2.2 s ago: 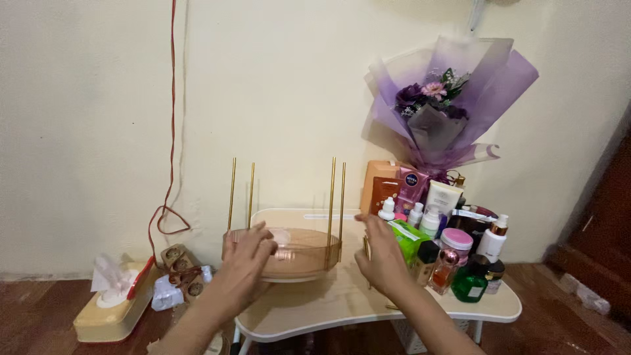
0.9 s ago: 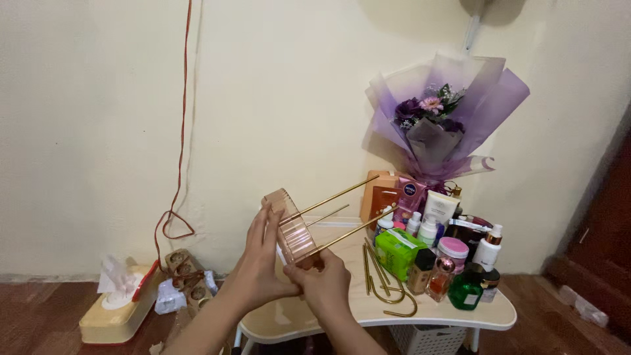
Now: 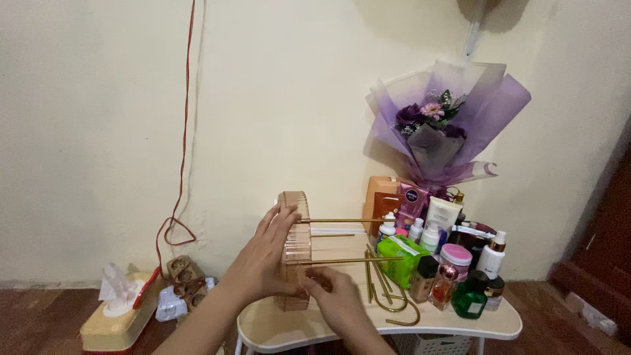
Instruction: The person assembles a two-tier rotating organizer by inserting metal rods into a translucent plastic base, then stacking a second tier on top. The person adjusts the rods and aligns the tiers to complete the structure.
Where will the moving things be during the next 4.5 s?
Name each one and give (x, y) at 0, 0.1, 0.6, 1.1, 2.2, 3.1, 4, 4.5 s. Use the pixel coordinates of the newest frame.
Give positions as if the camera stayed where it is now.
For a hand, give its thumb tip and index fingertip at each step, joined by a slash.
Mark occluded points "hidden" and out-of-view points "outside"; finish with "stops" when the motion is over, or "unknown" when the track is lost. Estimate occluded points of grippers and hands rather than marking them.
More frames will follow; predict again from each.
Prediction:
right hand: (308, 279)/(308, 274) (331, 279)/(336, 283) (320, 261)/(319, 263) (318, 254)/(318, 257) (320, 257)/(322, 258) (321, 260)/(322, 261) (323, 228)/(321, 217) (319, 230)/(320, 231)

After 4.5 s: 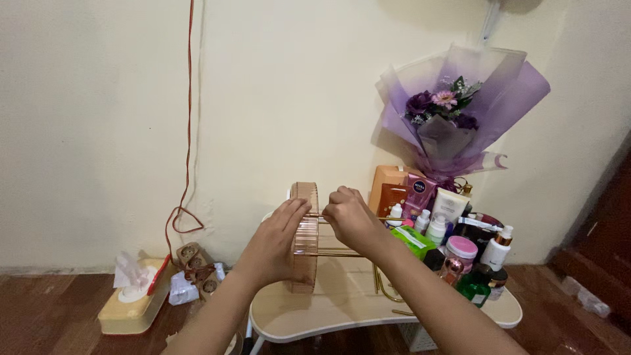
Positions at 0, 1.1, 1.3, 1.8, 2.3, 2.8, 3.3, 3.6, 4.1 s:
right hand: (325, 218)/(326, 219) (324, 214)/(326, 214) (327, 213)/(327, 215) (325, 217)/(328, 217) (324, 214)/(327, 211) (321, 219)/(324, 207) (334, 261)/(335, 255) (329, 259)/(331, 259) (393, 246)/(417, 236)

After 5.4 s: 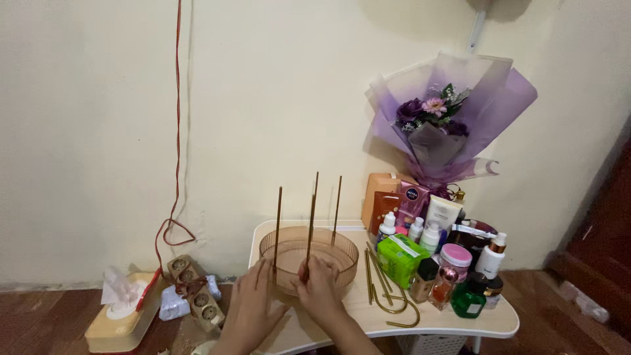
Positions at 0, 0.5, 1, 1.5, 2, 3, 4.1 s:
translucent pink organizer base with gold rods: (309, 258) (308, 261) (304, 262) (306, 259) (307, 258) (307, 272) (307, 272)
left hand: (289, 305)/(266, 257) (283, 305)/(258, 264) (297, 271)/(282, 266) (260, 258)/(240, 233) (294, 254)/(293, 218) (263, 269)/(261, 228) (451, 280)/(440, 233)
right hand: (295, 280)/(304, 275) (295, 297)/(295, 277) (359, 280)/(361, 254) (362, 259)/(386, 222) (326, 257)/(335, 217) (349, 266)/(370, 223) (525, 305)/(552, 264)

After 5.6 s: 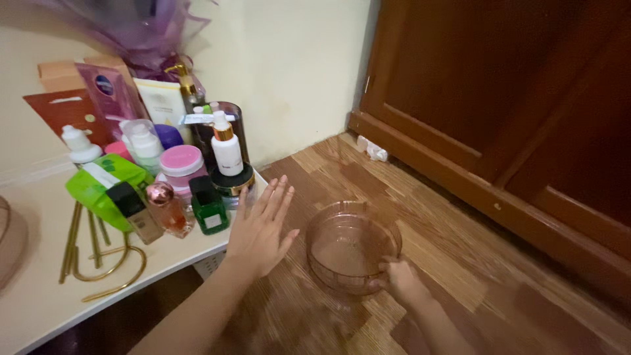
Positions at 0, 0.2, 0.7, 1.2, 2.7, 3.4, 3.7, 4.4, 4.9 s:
translucent pink round tray: (353, 245) (354, 223) (291, 173) outside outside outside outside outside outside
left hand: (297, 230)/(290, 187) (281, 231)/(273, 186) (152, 269)/(127, 191) outside outside outside outside outside outside
right hand: (375, 284)/(379, 268) (371, 270)/(378, 259) (318, 245)/(327, 224) (51, 281)/(59, 249) outside outside outside outside outside

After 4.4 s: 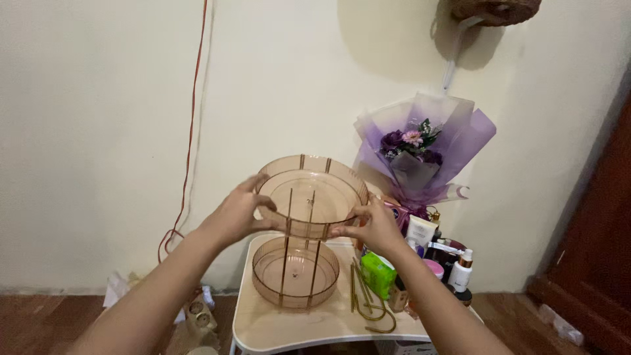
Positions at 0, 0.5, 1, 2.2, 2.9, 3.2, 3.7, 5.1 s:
translucent pink round tray: (311, 196) (306, 200) (302, 199) (303, 199) (304, 202) (306, 204) (306, 206) (305, 211)
left hand: (279, 229)/(275, 205) (283, 237)/(260, 220) (284, 234)/(260, 212) (288, 230)/(289, 223) (288, 230)/(289, 225) (290, 230)/(290, 225) (290, 231)/(289, 227) (295, 234)/(293, 228)
right hand: (333, 236)/(351, 217) (330, 240)/(344, 221) (324, 237)/(321, 229) (327, 228)/(326, 225) (326, 231)/(328, 227) (326, 231)/(328, 228) stops

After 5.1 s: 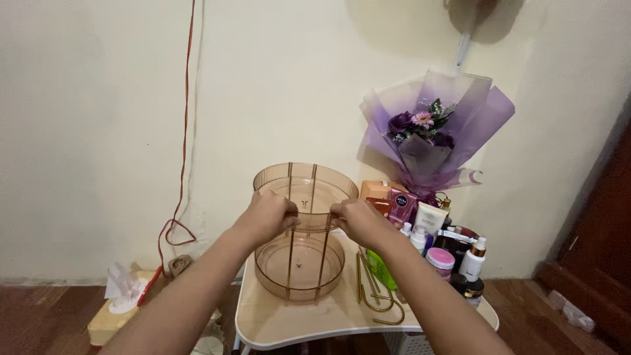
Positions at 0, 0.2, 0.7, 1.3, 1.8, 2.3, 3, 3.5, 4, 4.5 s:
left hand: (296, 222)/(294, 215) (305, 224)/(301, 218) (308, 227)/(305, 222) (283, 191)/(281, 191) (231, 196)/(231, 193) (274, 233)/(282, 201) (280, 232)/(284, 205) (286, 235)/(276, 204) (287, 237)/(279, 205) (290, 234)/(285, 205)
right hand: (334, 222)/(336, 216) (340, 221)/(338, 215) (346, 220)/(341, 209) (296, 242)/(295, 208) (349, 229)/(341, 206) (330, 237)/(328, 215) (326, 230)/(328, 207) (323, 231)/(329, 211) (330, 229)/(332, 212) (327, 232)/(338, 213)

